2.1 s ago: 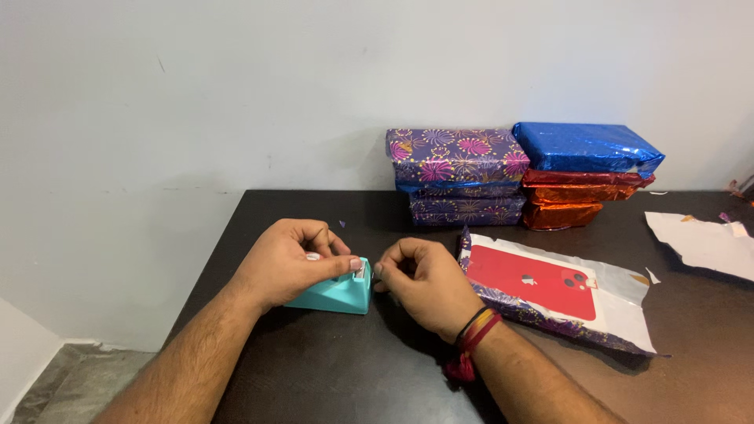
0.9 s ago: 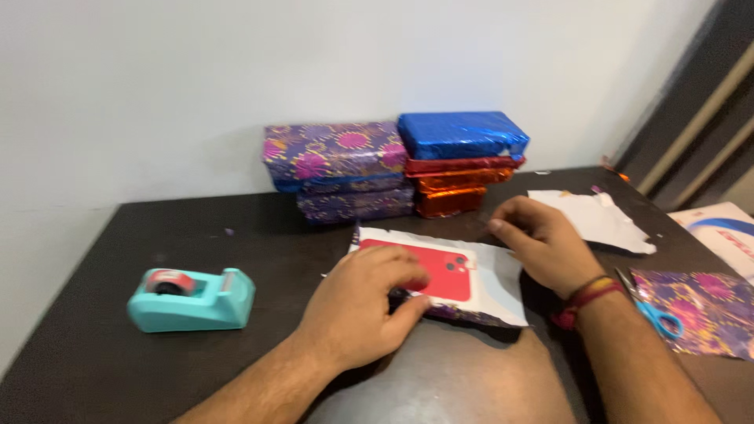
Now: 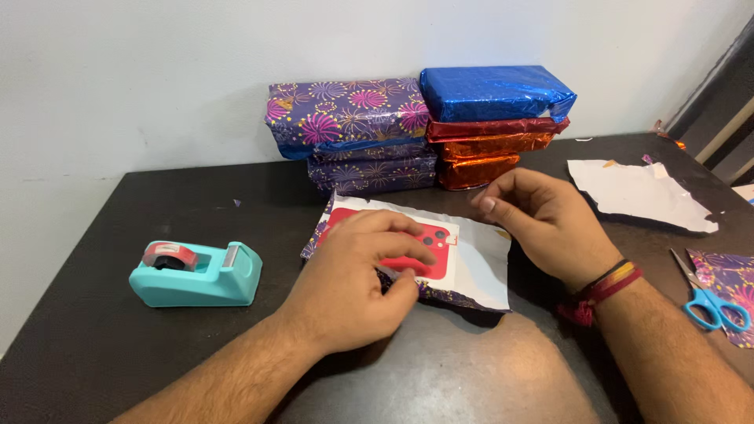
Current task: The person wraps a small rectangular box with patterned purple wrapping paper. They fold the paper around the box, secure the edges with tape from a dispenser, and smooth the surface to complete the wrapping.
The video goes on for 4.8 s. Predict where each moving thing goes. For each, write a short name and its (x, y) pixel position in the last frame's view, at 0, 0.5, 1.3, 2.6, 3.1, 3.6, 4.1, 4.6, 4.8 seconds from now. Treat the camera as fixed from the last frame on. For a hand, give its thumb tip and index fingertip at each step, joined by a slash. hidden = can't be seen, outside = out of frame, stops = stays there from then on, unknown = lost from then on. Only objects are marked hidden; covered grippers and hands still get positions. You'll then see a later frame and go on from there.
red phone box in purple patterned wrapping paper: (397, 251) (397, 248) (394, 254) (413, 261) (421, 270) (408, 274) (405, 272) (406, 270) (409, 266)
piece of clear tape: (474, 207) (475, 220) (462, 255) (484, 292) (494, 303) hidden hidden hidden hidden
left hand: (414, 281)/(422, 266) (444, 282)/(431, 282) (460, 313)/(433, 292) (445, 324)/(421, 316) (445, 338)/(425, 327) (438, 337)/(422, 311) (443, 338)/(428, 326) (421, 318)/(434, 289) (429, 317)/(434, 285)
right hand: (485, 203)/(482, 205) (485, 218)/(485, 218) (471, 286)/(469, 254) (492, 330)/(495, 284) (501, 343)/(505, 290) (477, 396)/(487, 346) (476, 362)/(501, 368) (459, 312)/(493, 306) (455, 299)/(493, 282)

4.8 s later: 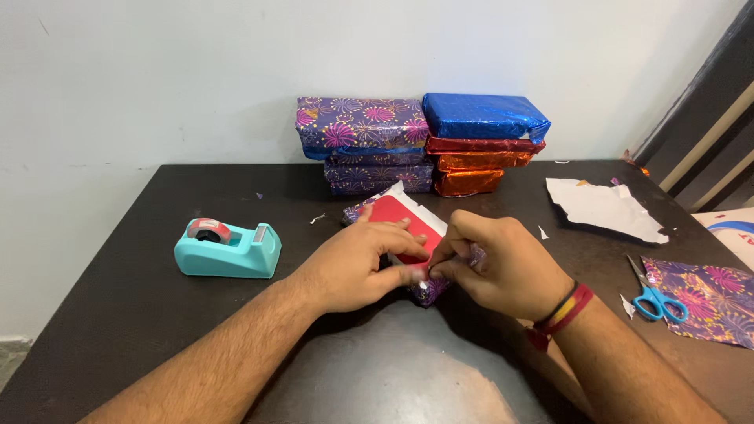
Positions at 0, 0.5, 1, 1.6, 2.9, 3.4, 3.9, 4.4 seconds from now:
left hand: (421, 281)/(426, 259) (433, 283)/(417, 258) (417, 274)/(433, 194) (415, 264)/(432, 195) (397, 260)/(416, 226) (402, 257)/(416, 233) (410, 257)/(413, 250) (414, 247)/(380, 199)
right hand: (442, 269)/(472, 253) (433, 266)/(446, 237) (461, 218)/(460, 218) (440, 245)/(439, 247) (421, 260)/(448, 257) (423, 261)/(436, 270) (439, 264)/(456, 251) (481, 231)/(490, 208)

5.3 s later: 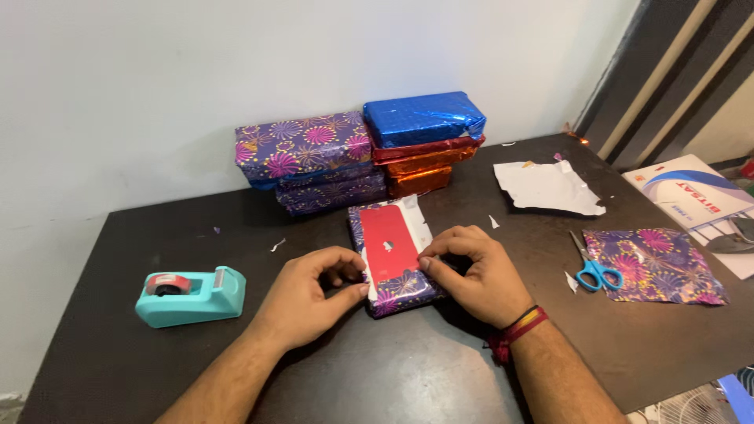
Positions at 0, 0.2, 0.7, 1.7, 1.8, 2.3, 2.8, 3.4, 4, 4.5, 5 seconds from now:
piece of clear tape: hidden hidden hidden hidden hidden (226, 270) (235, 280) (374, 224) (398, 277) (347, 293) (344, 293)
left hand: (365, 291)/(362, 270) (363, 292)/(359, 267) (149, 260)/(153, 251) (174, 263)/(182, 247) (174, 263)/(181, 248) (207, 274)/(191, 250) (208, 273)/(194, 252) (238, 282)/(234, 267) (351, 318)/(347, 296) (346, 318)/(343, 312) (346, 314)/(340, 315)
right hand: (425, 264)/(424, 262) (425, 264)/(426, 259) (259, 280)/(255, 277) (204, 274)/(223, 276) (203, 272)/(224, 274) (228, 265)/(244, 282) (237, 281)/(252, 291) (378, 222)/(384, 230) (403, 269)/(404, 277) (351, 281)/(356, 288) (350, 288)/(367, 291)

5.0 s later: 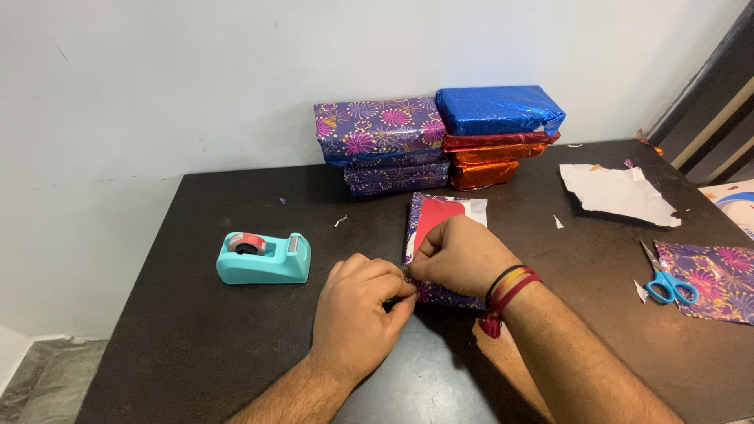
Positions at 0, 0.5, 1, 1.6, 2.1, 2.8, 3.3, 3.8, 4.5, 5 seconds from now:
red phone box in purple patterned wrapping paper: (445, 250) (440, 248) (445, 254) (436, 246) (426, 244) (423, 246) (421, 243) (424, 242) (417, 236) (418, 234)
left hand: (416, 294)/(410, 295) (413, 293)/(404, 270) (433, 301)/(404, 274) (401, 275)/(392, 260) (357, 264)/(382, 236) (342, 265)/(366, 243) (373, 260)/(382, 242) (404, 283)/(394, 237) (454, 296)/(458, 272) (457, 281)/(452, 273)
right hand: (415, 270)/(431, 275) (417, 275)/(432, 261) (502, 236)/(486, 202) (492, 246)/(472, 209) (484, 258)/(472, 243) (490, 272)/(472, 247) (478, 277)/(470, 249) (470, 275)/(485, 261) (468, 271)/(470, 255) (469, 265)/(473, 253)

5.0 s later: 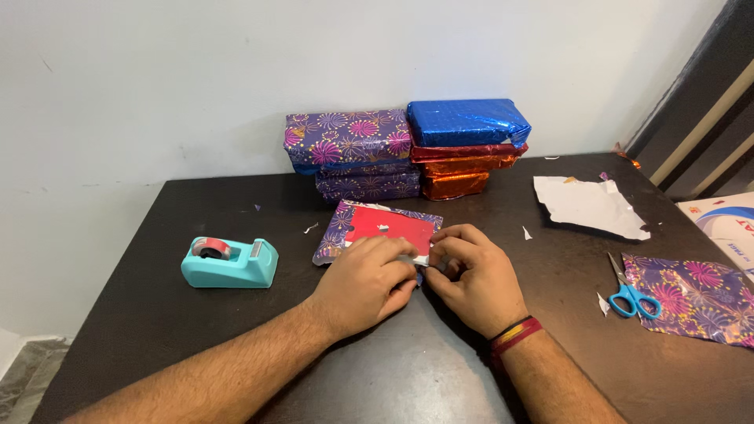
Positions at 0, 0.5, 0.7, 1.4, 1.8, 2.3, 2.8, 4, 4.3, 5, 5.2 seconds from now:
piece of clear tape: hidden hidden hidden hidden hidden hidden hidden (267, 248) (284, 242) (449, 254) (453, 250)
left hand: (413, 285)/(409, 277) (416, 264)/(408, 256) (415, 262)/(409, 256) (412, 260)/(417, 251) (378, 275)/(388, 254) (213, 227)/(223, 213) (210, 229)/(226, 211) (245, 241)/(243, 243) (243, 241)/(239, 241) (391, 291)/(400, 249) (418, 285)/(426, 248)
right hand: (428, 270)/(432, 258) (427, 282)/(434, 267) (424, 267)/(430, 259) (427, 258)/(424, 248) (429, 260)/(422, 249) (323, 250)/(314, 234) (241, 239)/(254, 245) (269, 251)/(292, 255) (295, 239)/(311, 239) (461, 255)/(459, 248) (462, 248)/(462, 249)

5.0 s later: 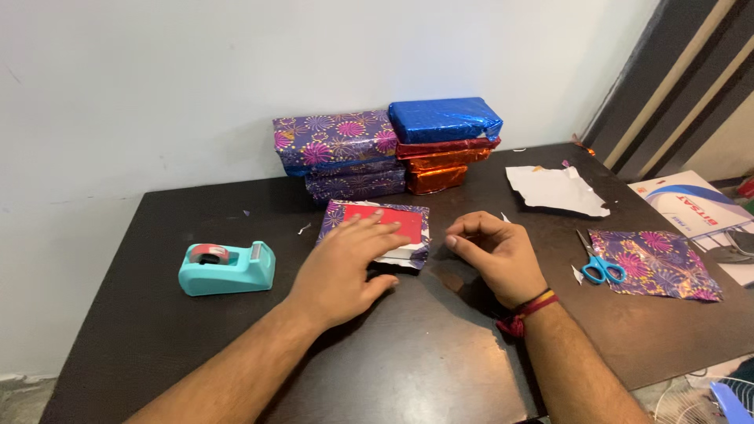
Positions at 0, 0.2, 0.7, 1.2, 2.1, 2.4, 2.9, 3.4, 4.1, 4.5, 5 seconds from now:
piece of clear tape: (443, 244) (446, 240) (423, 259) (414, 256) (416, 257) hidden hidden hidden hidden hidden hidden
left hand: (394, 281)/(400, 241) (418, 274)/(423, 239) (414, 243)/(417, 232) (413, 242)/(420, 237) (412, 246)/(425, 216) (413, 247)/(428, 221) (341, 220)/(358, 200) (349, 282)/(339, 243) (343, 265)/(340, 250) (351, 279)/(351, 255) (343, 262)/(350, 259)
right hand: (454, 244)/(451, 238) (454, 238)/(454, 238) (429, 261)/(430, 256) (423, 258)/(430, 259) (423, 262)/(439, 260) (425, 262)/(437, 262) (421, 265)/(423, 231) (436, 265)/(432, 240) (405, 260)/(414, 232) (395, 256)/(393, 250) (392, 258)/(396, 259)

